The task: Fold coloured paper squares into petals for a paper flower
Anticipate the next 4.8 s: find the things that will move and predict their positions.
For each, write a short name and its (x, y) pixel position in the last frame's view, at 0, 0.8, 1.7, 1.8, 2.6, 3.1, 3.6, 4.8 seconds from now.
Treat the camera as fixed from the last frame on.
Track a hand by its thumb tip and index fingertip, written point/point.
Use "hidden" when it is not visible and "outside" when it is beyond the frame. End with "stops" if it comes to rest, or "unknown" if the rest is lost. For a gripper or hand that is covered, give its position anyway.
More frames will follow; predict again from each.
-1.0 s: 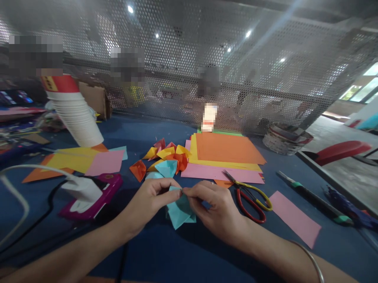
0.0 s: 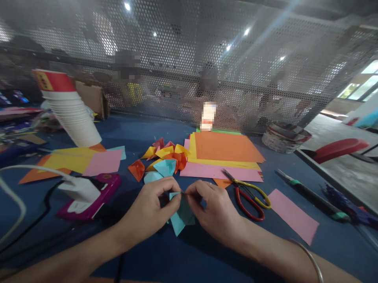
light blue folded paper petal: (181, 213) (180, 209) (179, 204) (179, 205) (179, 206) (181, 214) (183, 213) (181, 203)
left hand: (179, 194)/(179, 202) (184, 195)/(188, 192) (182, 186)/(182, 190) (181, 185)/(181, 189) (181, 187)/(182, 190) (178, 194)/(178, 202) (178, 197)/(177, 204) (184, 195)/(185, 197)
right hand: (190, 195)/(187, 198) (195, 201)/(189, 201) (191, 192)/(185, 192) (192, 193)/(183, 192) (188, 191)/(186, 196) (192, 198)/(187, 203) (192, 196)/(187, 201) (190, 191)/(188, 196)

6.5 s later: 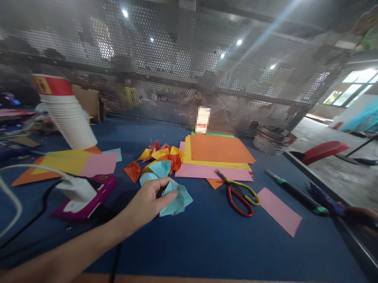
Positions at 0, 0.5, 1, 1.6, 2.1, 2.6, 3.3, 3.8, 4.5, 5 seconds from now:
light blue folded paper petal: (178, 199) (178, 199) (183, 194) (176, 191) (177, 195) (178, 196) stops
left hand: (181, 192)/(179, 197) (182, 192)/(179, 197) (186, 190)/(184, 193) (179, 184)/(176, 192) (180, 186)/(178, 195) stops

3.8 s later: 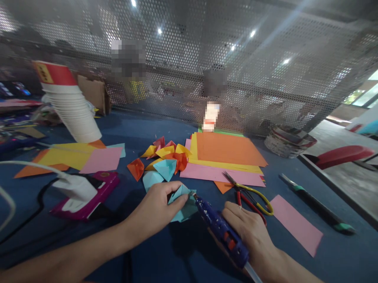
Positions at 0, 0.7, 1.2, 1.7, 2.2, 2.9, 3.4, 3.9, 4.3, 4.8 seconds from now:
dark blue hot glue gun: (223, 232) (223, 231) (222, 230) (222, 232) (222, 233) (219, 244) (218, 244) (219, 242) (222, 229) (225, 224)
right hand: (222, 229)/(227, 237) (223, 227)/(229, 237) (221, 226)/(225, 233) (223, 228)/(229, 238) (227, 230)/(232, 240) (227, 223)/(225, 232) (231, 223)/(230, 236) (229, 222)/(229, 236) (224, 226)/(221, 216) (223, 222)/(231, 229)

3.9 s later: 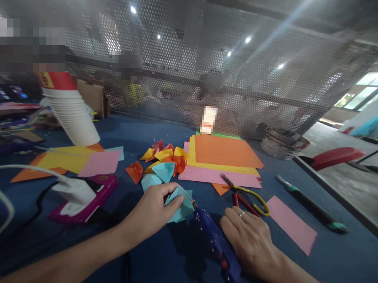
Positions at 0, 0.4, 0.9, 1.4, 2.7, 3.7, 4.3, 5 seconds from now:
light blue folded paper petal: (181, 204) (181, 203) (183, 204) (183, 206) (204, 271) (194, 237) (193, 233) (193, 232)
dark blue hot glue gun: (216, 242) (219, 229) (222, 226) (236, 192) (236, 192) (235, 191) (253, 189) (300, 201)
left hand: (183, 195)/(178, 205) (183, 195)/(178, 205) (184, 196)/(179, 205) (186, 196)/(182, 206) (203, 257)/(228, 224) (199, 224)/(210, 202) (200, 218)/(205, 209) (200, 217)/(203, 211)
right hand: (226, 221)/(226, 235) (220, 226)/(218, 217) (220, 222)/(228, 229) (229, 190)/(217, 191) (229, 187)/(217, 189) (225, 195)/(217, 191) (244, 198)/(235, 193) (288, 206)/(284, 206)

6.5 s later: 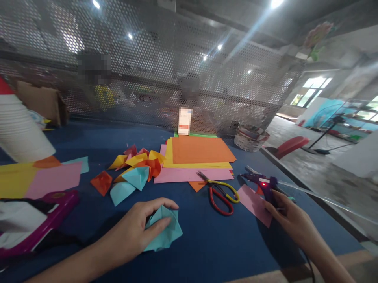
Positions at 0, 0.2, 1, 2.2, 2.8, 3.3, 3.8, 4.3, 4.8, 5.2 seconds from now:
light blue folded paper petal: (165, 229) (165, 229) (166, 229) (155, 201) (156, 203) (158, 204) (167, 194) (166, 201) (169, 200) (167, 202)
dark blue hot glue gun: (263, 185) (262, 184) (275, 206) (265, 198) stops
left hand: (171, 215)/(177, 209) (171, 215)/(177, 209) (174, 215)/(178, 210) (157, 191)/(161, 188) (159, 196)/(164, 195) (159, 197)/(166, 199) (169, 200)/(168, 201) (164, 206)/(164, 215) (164, 200)/(161, 212) (161, 202)/(167, 200)
right hand: (264, 201)/(266, 191) (264, 201)/(266, 192) (294, 224)/(290, 219) (158, 212)/(164, 220) (157, 215)/(158, 221) (159, 213)/(163, 220) (169, 198)/(173, 207) (168, 208)/(168, 215) (170, 207)/(177, 206) (169, 209)/(171, 200)

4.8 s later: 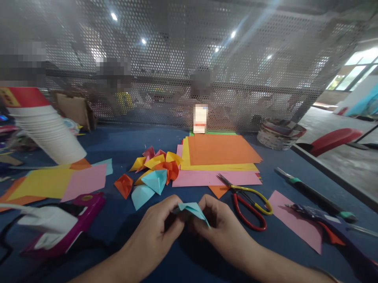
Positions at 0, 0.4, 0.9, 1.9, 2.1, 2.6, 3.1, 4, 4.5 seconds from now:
light blue folded paper petal: (191, 212) (188, 215) (189, 228) (186, 222) (186, 224) (187, 218) (216, 171) (207, 173) (207, 173)
light blue folded paper petal: (155, 180) (155, 180) (155, 180) (155, 180) (155, 180) (155, 180) (158, 180) (186, 215) (198, 209)
left hand: (185, 211)/(183, 224) (181, 213)/(188, 211) (186, 212)/(189, 215) (184, 206)/(174, 230) (185, 210)/(172, 233) (186, 204)/(186, 214) (155, 175)/(157, 168) (176, 199)/(181, 196) (158, 191)/(156, 184)
right hand: (191, 219)/(200, 218) (191, 222)/(192, 211) (200, 213)/(191, 215) (194, 210)/(193, 216) (197, 212)/(196, 222) (200, 206)/(196, 210) (223, 167)/(220, 169) (188, 220)/(184, 205) (195, 204)/(195, 206)

